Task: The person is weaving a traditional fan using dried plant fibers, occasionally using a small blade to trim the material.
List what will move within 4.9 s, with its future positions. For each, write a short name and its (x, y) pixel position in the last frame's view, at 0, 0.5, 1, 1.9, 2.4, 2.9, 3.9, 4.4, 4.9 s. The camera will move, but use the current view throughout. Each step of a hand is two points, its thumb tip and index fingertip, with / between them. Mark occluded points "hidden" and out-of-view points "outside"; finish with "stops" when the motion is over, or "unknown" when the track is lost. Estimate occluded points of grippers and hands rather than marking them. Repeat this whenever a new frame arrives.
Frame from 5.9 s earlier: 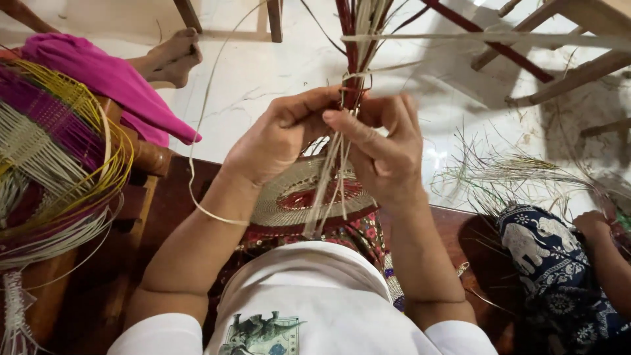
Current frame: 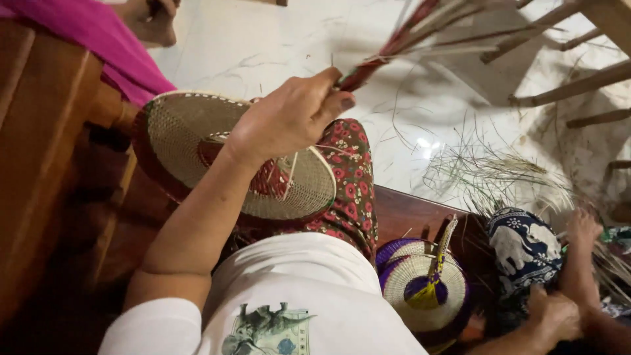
round woven fan with red rim: (242, 163) (227, 180) (225, 187) (268, 95) (257, 154) (276, 169) (273, 165) (282, 165) (283, 181)
small knife with black handle: hidden hidden hidden hidden (457, 293) (457, 293) (457, 293) (431, 233) (489, 203)
tied bundle of red and cream fibers: (419, 25) (472, 106) (490, 98) hidden hidden (353, 3) hidden hidden (357, 22)
left hand: (353, 107)/(347, 111) (369, 165)/(352, 151) (367, 154)/(352, 139) outside outside/(255, 7) (337, 67)/(331, 62) (284, 67)/(282, 77) (292, 50)/(275, 30) (342, 87)/(333, 81)
right hand: (539, 300)/(541, 287) (378, 172)/(385, 125) (378, 131)/(379, 125) (330, 171)/(336, 157) (368, 166)/(367, 158) (585, 289)/(576, 279) (527, 266)/(527, 258) (407, 232)/(413, 238) (449, 169)/(453, 150)

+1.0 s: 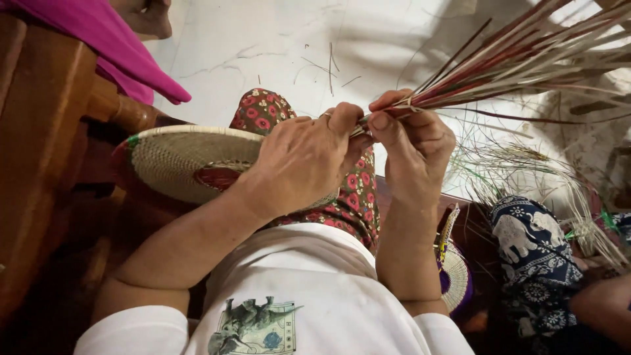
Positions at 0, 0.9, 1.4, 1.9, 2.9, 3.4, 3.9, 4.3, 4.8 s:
round woven fan with red rim: (225, 176) (266, 89) (256, 143) (276, 159) (273, 158) (281, 158) (282, 169) (220, 134) (217, 144)
small knife with black handle: hidden hidden (459, 277) (459, 277) (459, 277) (432, 223) (485, 174) (426, 142) (392, 178)
tied bundle of red and cream fibers: (483, 77) hidden hidden outside hidden hidden (350, 8) (527, 195) (490, 225)
left hand: (365, 140)/(350, 126) outside outside (333, 55)/(327, 52) (280, 59)/(279, 71) (288, 42)/(271, 24) (338, 73)/(329, 70) (373, 157)/(364, 165) (357, 184)/(369, 179)
right hand: (375, 115)/(376, 110) (329, 166)/(336, 152) (367, 159)/(366, 151) (588, 274)/(578, 265) (529, 253)/(529, 246) (408, 225)/(415, 231) (447, 156)/(451, 137) (416, 142)/(416, 108) (387, 174)/(395, 164)

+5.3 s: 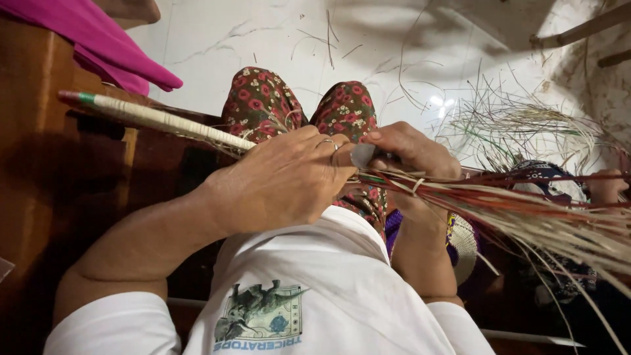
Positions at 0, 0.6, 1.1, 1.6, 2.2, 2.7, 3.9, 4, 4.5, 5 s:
round woven fan with red rim: (182, 128) (192, 142) (183, 140) (197, 131) (199, 118) (188, 95) (188, 83) (188, 78) (178, 77) (178, 76)
small knife with black handle: (365, 156) (364, 140) (350, 128) (367, 139) (377, 154) (381, 145) (375, 135) (377, 130) (368, 126) (367, 122)
tied bundle of red and cream fibers: (493, 202) (486, 122) (441, 71) (478, 103) (456, 84) (435, 73) (441, 75) (439, 69) (415, 62) (439, 70)
left hand: (343, 170)/(339, 177) (357, 175)/(339, 170) (351, 167)/(330, 158) (356, 167)/(338, 150) (365, 171)/(348, 143) (364, 143)/(342, 138) (351, 136)/(335, 125) (350, 129)/(337, 119) (328, 96)/(327, 110) (339, 119)/(328, 117)
right hand: (377, 163)/(369, 136) (372, 160)/(376, 141) (367, 143)/(362, 129) (373, 164)/(365, 140) (381, 150)/(371, 162) (381, 137)/(370, 122) (376, 122)/(359, 106) (375, 118)/(358, 119) (363, 109)/(356, 133) (366, 112)/(366, 134)

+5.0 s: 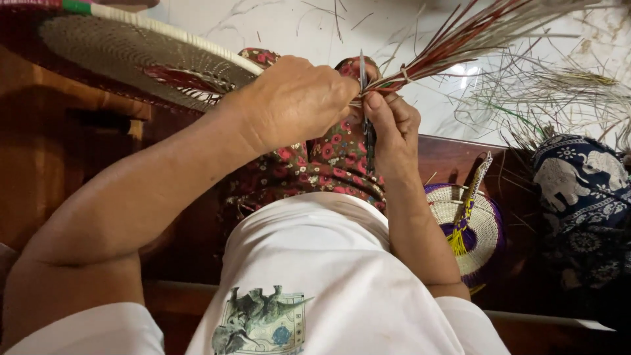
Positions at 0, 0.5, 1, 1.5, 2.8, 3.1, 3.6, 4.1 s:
round woven fan with red rim: (168, 71) (166, 63) (174, 68) (164, 60) (164, 64) (169, 62) (195, 70) (146, 69)
small knife with black handle: (367, 113) (367, 118) (370, 112) (369, 110) (373, 118) (376, 118) (379, 114) (388, 113)
tied bundle of red and cream fibers: (454, 44) (416, 38) (419, 35) (422, 39) (427, 45) (423, 46) (419, 49) (440, 47)
left hand: (342, 106)/(331, 104) (338, 90)/(334, 95) (347, 104)/(337, 106) (355, 111)/(332, 104) (351, 118)/(333, 118) (342, 107)/(334, 117) (346, 118)/(326, 113) (316, 105)/(316, 103)
right hand: (370, 98)/(372, 122) (367, 93)/(362, 111) (375, 91)/(366, 108) (377, 94)/(364, 110) (373, 103)/(376, 123) (370, 101)/(371, 113) (368, 102)/(375, 122) (381, 100)/(367, 93)

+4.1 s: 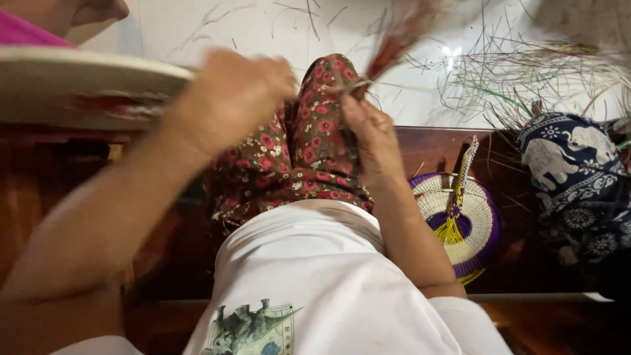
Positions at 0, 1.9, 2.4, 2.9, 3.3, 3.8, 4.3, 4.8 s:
round woven fan with red rim: (99, 99) hidden hidden (290, 112) (249, 151) (228, 160) (237, 156) (254, 151)
small knife with black handle: (347, 118) (490, 193) (470, 236) (464, 166) (362, 244) stops
tied bundle of red and cream fibers: (394, 44) (544, 159) (386, 235) stops
right hand: (344, 103)/(331, 97) (430, 192)/(432, 204) (418, 235)/(420, 244) (414, 174)/(410, 162) (436, 171)/(439, 165) (295, 132)/(285, 105) (281, 77)/(267, 48) (299, 85)/(321, 16)

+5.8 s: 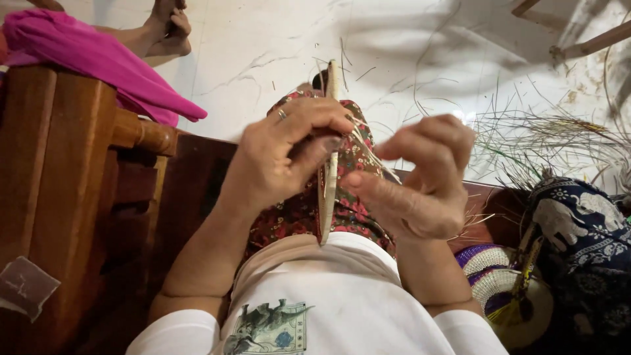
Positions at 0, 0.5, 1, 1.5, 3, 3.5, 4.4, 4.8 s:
round woven fan with red rim: (329, 158) (319, 163) (319, 163) (318, 155) (299, 142) stops
left hand: (336, 141)/(346, 124) (328, 133)/(335, 130) (324, 130)/(334, 129) (318, 138)/(319, 130) (281, 159)/(283, 153) (280, 162)/(280, 149) (287, 181)/(296, 163) (280, 178)/(287, 167)
right hand: (346, 180)/(358, 170) (348, 155)/(363, 137) (328, 156)/(330, 160) (332, 154)/(353, 167) (300, 179)/(307, 174) (297, 180)/(308, 163) (310, 201)/(301, 183) (320, 177)/(315, 176)

